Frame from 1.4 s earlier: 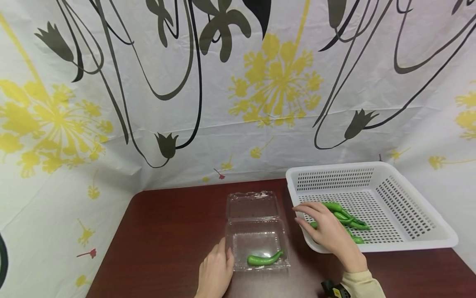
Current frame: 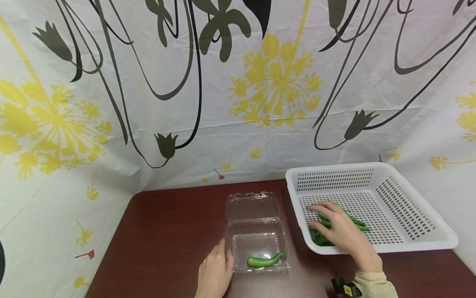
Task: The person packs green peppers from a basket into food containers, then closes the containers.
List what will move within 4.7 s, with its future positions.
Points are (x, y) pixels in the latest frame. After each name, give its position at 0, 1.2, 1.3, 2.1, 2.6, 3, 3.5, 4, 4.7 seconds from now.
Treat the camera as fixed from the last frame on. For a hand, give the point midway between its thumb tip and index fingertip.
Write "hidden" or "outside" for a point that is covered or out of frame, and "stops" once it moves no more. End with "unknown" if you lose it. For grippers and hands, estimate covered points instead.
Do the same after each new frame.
curved green pepper: (332, 235) (332, 235) (332, 235) (332, 235) (327, 235) (327, 234) (327, 234) (327, 230) (330, 222)
right hand: (313, 216) (318, 223) (319, 224) (325, 227) (329, 230) (329, 231) (329, 236) (329, 230) (328, 222)

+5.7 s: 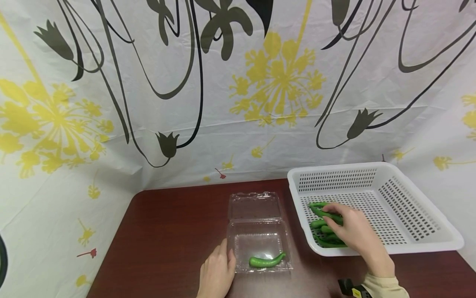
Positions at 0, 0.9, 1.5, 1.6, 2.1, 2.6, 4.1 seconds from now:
curved green pepper: (329, 216) (324, 217) (321, 215) (320, 215) (311, 217) (305, 218) (288, 225)
right hand: (327, 215) (323, 217) (322, 216) (321, 216) (314, 218) (309, 221) (291, 226)

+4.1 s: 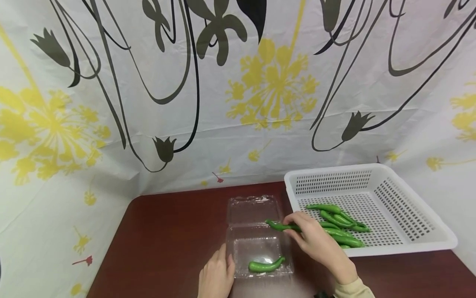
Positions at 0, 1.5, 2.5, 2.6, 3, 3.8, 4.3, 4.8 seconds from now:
curved green pepper: (285, 227) (268, 239) (263, 246) (263, 247) (262, 250) (261, 253) (260, 255) (259, 258)
right hand: (289, 229) (273, 241) (266, 248) (266, 249) (265, 252) (266, 255) (266, 257) (264, 261)

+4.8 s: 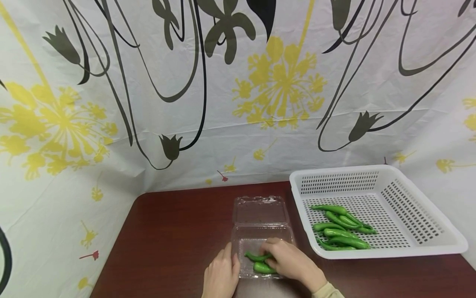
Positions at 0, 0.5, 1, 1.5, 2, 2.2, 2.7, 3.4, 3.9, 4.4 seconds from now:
right hand: (268, 260) (267, 263) (268, 266) (268, 265) (268, 262) (269, 259) (270, 253) (274, 245) (280, 238) (285, 234)

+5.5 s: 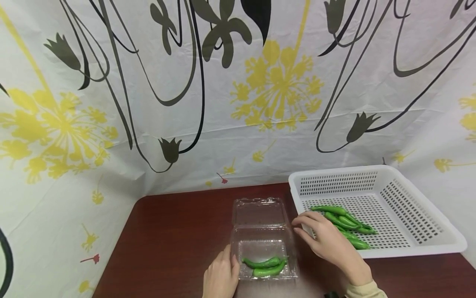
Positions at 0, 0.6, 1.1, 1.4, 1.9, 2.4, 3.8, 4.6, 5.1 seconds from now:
light green pepper: (346, 235) (346, 235) (346, 235) (346, 235) (346, 235) (346, 235) (346, 235) (333, 236) (335, 243)
right hand: (299, 227) (305, 224) (311, 223) (313, 223) (317, 223) (321, 224) (327, 228) (331, 235) (334, 241)

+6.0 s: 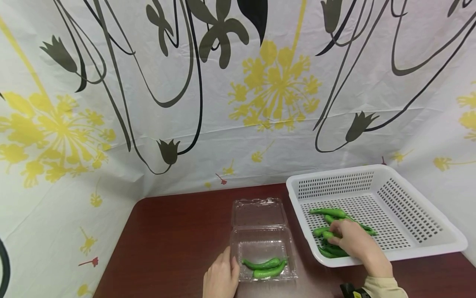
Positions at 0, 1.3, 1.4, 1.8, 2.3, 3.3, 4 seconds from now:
light green pepper: (333, 238) (336, 224) (335, 223) (333, 222) (329, 221) (322, 222) (313, 224)
right hand: (333, 236) (331, 221) (330, 221) (327, 219) (324, 219) (317, 220) (308, 222)

